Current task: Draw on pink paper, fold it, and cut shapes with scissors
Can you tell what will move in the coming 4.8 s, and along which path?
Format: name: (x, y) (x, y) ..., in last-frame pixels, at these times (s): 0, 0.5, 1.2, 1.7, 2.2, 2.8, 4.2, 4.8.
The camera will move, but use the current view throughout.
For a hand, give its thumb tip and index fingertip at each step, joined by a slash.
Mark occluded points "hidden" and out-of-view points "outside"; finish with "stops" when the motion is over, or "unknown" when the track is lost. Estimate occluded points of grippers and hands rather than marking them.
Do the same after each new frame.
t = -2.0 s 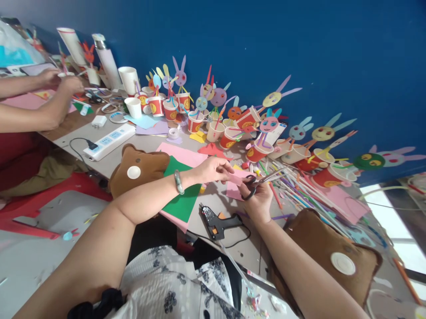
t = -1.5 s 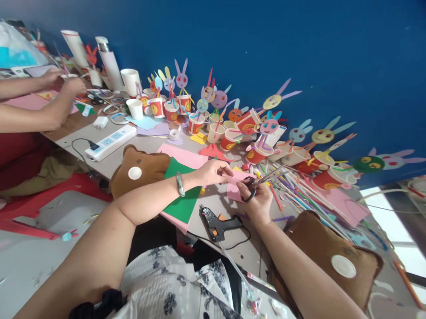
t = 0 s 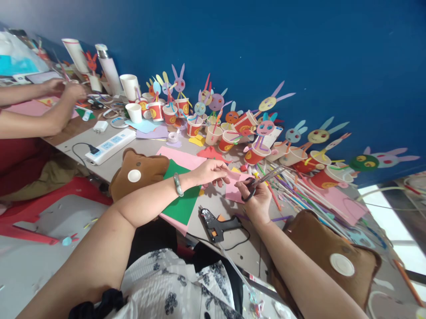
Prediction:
black-handled scissors: (255, 183) (254, 185) (244, 190) (253, 185) (255, 186) (257, 182) hidden (258, 181)
left hand: (228, 174)/(230, 175) (233, 174)/(226, 179) (234, 178)/(228, 181) (234, 179)/(229, 177) (232, 180)/(230, 178) (233, 182)/(232, 183) (234, 184)/(235, 183) (236, 185)/(234, 183)

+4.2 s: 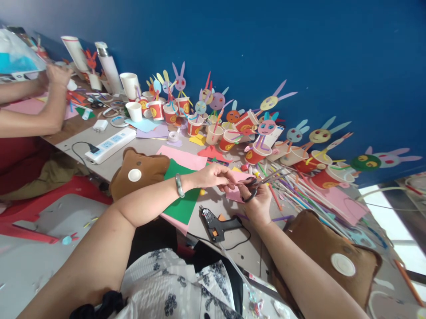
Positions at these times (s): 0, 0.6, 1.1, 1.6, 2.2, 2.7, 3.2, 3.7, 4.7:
black-handled scissors: hidden (259, 181) (257, 183) (257, 183) (254, 186) (252, 186) (255, 184) stops
left hand: (235, 184)/(236, 183) (237, 185)/(235, 183) (236, 186)/(232, 186) (236, 182)/(232, 183) (238, 184)/(233, 183) (237, 178)/(231, 179) (231, 164)/(231, 171) (238, 181)/(234, 184) (237, 176)/(234, 180)

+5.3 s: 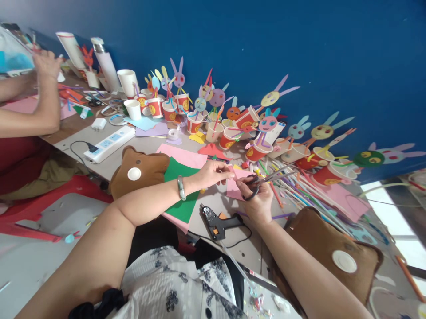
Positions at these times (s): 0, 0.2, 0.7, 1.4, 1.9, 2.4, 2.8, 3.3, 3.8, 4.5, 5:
left hand: (238, 175)/(233, 178) (239, 177)/(233, 179) (238, 180)/(230, 179) (239, 183)/(231, 182) (240, 187)/(235, 184) (240, 185)/(235, 184) (236, 181)/(236, 182) (239, 179)/(238, 180) (239, 180)/(231, 178) stops

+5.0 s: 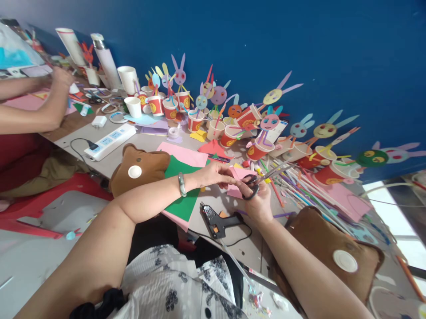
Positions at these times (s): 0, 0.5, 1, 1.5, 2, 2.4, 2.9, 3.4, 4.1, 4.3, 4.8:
black-handled scissors: (258, 182) (255, 181) (252, 183) stops
left hand: (241, 182)/(234, 182) (242, 181)/(234, 182) (240, 174)/(231, 176) (234, 161)/(230, 174) (238, 176)/(231, 177) (233, 165)/(229, 175) (229, 184)/(229, 183) (229, 184)/(226, 183) (224, 176)/(224, 177) (224, 174)/(225, 175) (222, 169)/(223, 170)

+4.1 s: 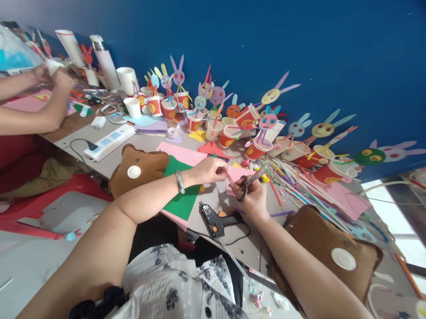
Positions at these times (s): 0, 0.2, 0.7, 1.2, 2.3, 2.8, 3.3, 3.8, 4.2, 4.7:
left hand: (223, 175)/(223, 177) (223, 173)/(224, 175) (221, 169)/(222, 170) (233, 180)/(232, 180) (233, 170)/(227, 173) (237, 182)/(230, 183) (236, 179)/(229, 180) (235, 171)/(228, 175) (236, 171)/(229, 174) (238, 180)/(230, 180)

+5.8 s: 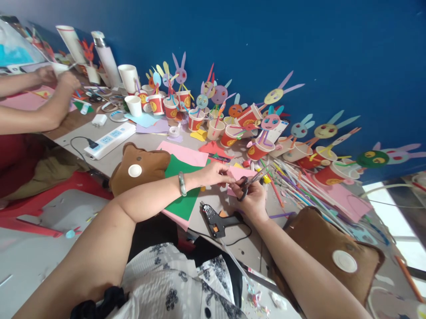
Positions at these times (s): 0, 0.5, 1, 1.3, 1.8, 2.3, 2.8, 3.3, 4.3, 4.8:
left hand: (239, 181)/(232, 180) (239, 175)/(232, 176) (236, 173)/(230, 175) (234, 171)/(232, 174) (228, 175)/(231, 176) (227, 174)/(232, 176) (225, 177)/(232, 181) (229, 172)/(232, 174) (236, 181)/(228, 183) (237, 174)/(228, 178)

